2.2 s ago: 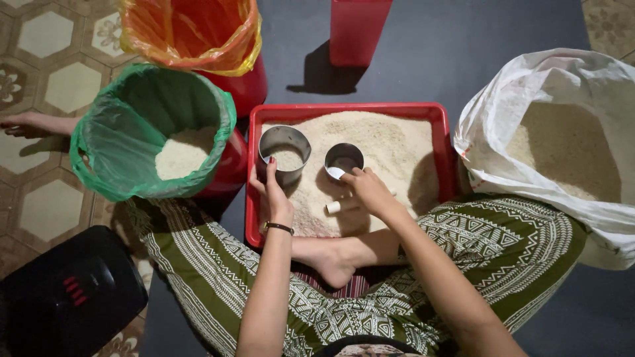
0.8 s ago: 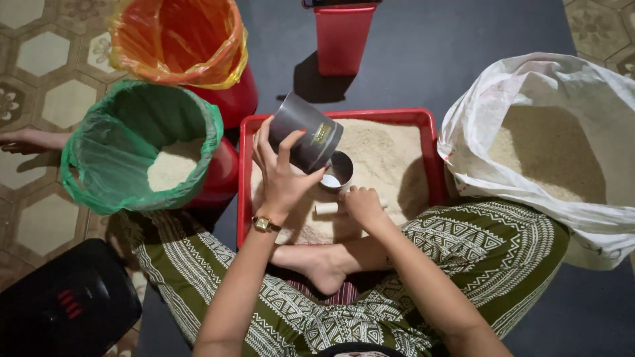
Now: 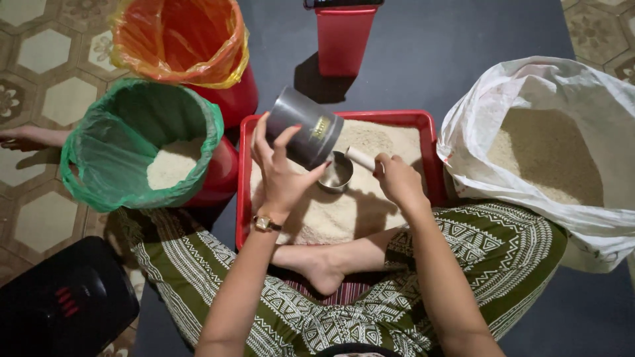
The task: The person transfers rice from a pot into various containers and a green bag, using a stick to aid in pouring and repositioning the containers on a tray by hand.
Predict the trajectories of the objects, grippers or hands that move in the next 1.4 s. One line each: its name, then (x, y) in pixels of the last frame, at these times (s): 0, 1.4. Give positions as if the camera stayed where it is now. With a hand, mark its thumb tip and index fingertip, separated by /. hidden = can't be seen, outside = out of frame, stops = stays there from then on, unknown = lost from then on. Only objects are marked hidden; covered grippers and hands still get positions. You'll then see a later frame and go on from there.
large dark metal cup with gold lettering: (303, 128) (270, 168)
white stick: (371, 164) (344, 209)
left hand: (327, 161)/(296, 127) (294, 174)/(261, 162)
right hand: (374, 173)/(376, 167) (355, 183)/(350, 180)

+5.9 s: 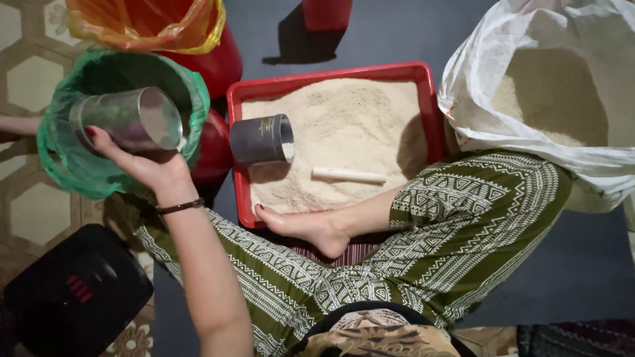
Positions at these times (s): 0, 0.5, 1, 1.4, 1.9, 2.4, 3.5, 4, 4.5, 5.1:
large dark metal cup with gold lettering: (262, 140) (262, 140) (262, 140) (262, 140) (262, 140) (260, 142) (281, 134) (277, 137) (285, 132) (258, 124)
small steel cup: (129, 121) (127, 125) (113, 137) (264, 134) (333, 147) (365, 142) (346, 123) (361, 131) (354, 116) (330, 139)
left hand: (96, 138)/(99, 110) (83, 142)/(97, 126) (77, 160)/(88, 131) (244, 131)/(249, 127) (345, 162)/(305, 120) (283, 144)/(240, 133) (303, 147)/(252, 129) (304, 152)/(264, 130) (290, 143)/(242, 135) (250, 139)/(234, 148)

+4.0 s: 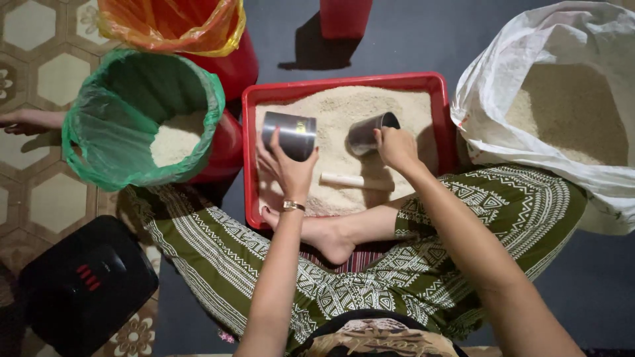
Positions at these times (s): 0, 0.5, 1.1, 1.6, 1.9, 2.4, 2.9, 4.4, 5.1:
large dark metal cup with gold lettering: (290, 136) (297, 131) (271, 123) (277, 124) (280, 125) (295, 120) (315, 122) (274, 137) (269, 137)
small steel cup: (372, 134) (366, 119) (341, 140) (337, 142) (339, 142) (344, 142) stops
white stick: (355, 181) (355, 181) (355, 181) (355, 181) (355, 181) (355, 181) (355, 181) (348, 130) (347, 186)
left hand: (314, 152)/(277, 129) (301, 142)/(256, 133) (263, 137)/(247, 145) (279, 139)/(245, 139) (294, 144)/(251, 140) (327, 150)/(277, 140) (335, 160)/(305, 151) (297, 147)/(260, 136) (316, 147)/(299, 136)
right hand: (374, 130)/(380, 140) (379, 120)/(379, 129) (352, 159)/(349, 160) (349, 163)/(343, 156) (351, 168)/(349, 152) (347, 179)/(354, 167) (359, 189)/(356, 169) (362, 140)/(356, 128) (356, 162)/(355, 149)

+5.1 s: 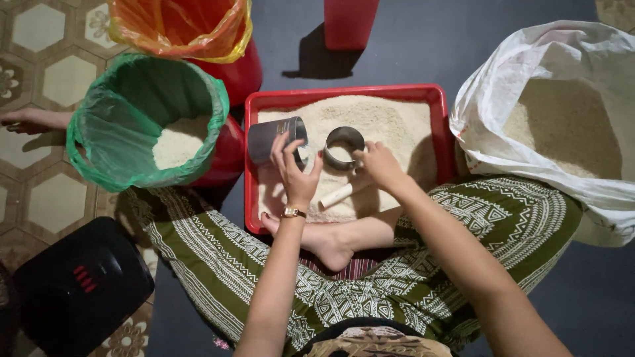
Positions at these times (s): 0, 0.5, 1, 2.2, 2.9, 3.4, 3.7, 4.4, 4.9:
large dark metal cup with gold lettering: (277, 141) (285, 142) (285, 142) (285, 142) (285, 142) (274, 146) (294, 146) (284, 132) (284, 136)
small steel cup: (344, 149) (330, 145) (260, 137) (298, 143) (372, 122) (352, 129) (361, 135) (359, 137) (336, 148)
left hand: (319, 153)/(302, 142) (345, 167)/(307, 138) (292, 142)/(233, 132) (295, 148)/(292, 149) (303, 152)/(281, 141) (305, 154)/(254, 137) (322, 163)/(282, 135) (280, 142)/(260, 144) (306, 153)/(261, 142)
right hand: (357, 169)/(356, 157) (334, 166)/(349, 151) (337, 158)/(337, 137) (347, 140)/(355, 113) (372, 133)/(374, 138) (367, 131)/(364, 134) (371, 136)/(369, 139) (362, 163)/(358, 157) (340, 173)/(339, 169)

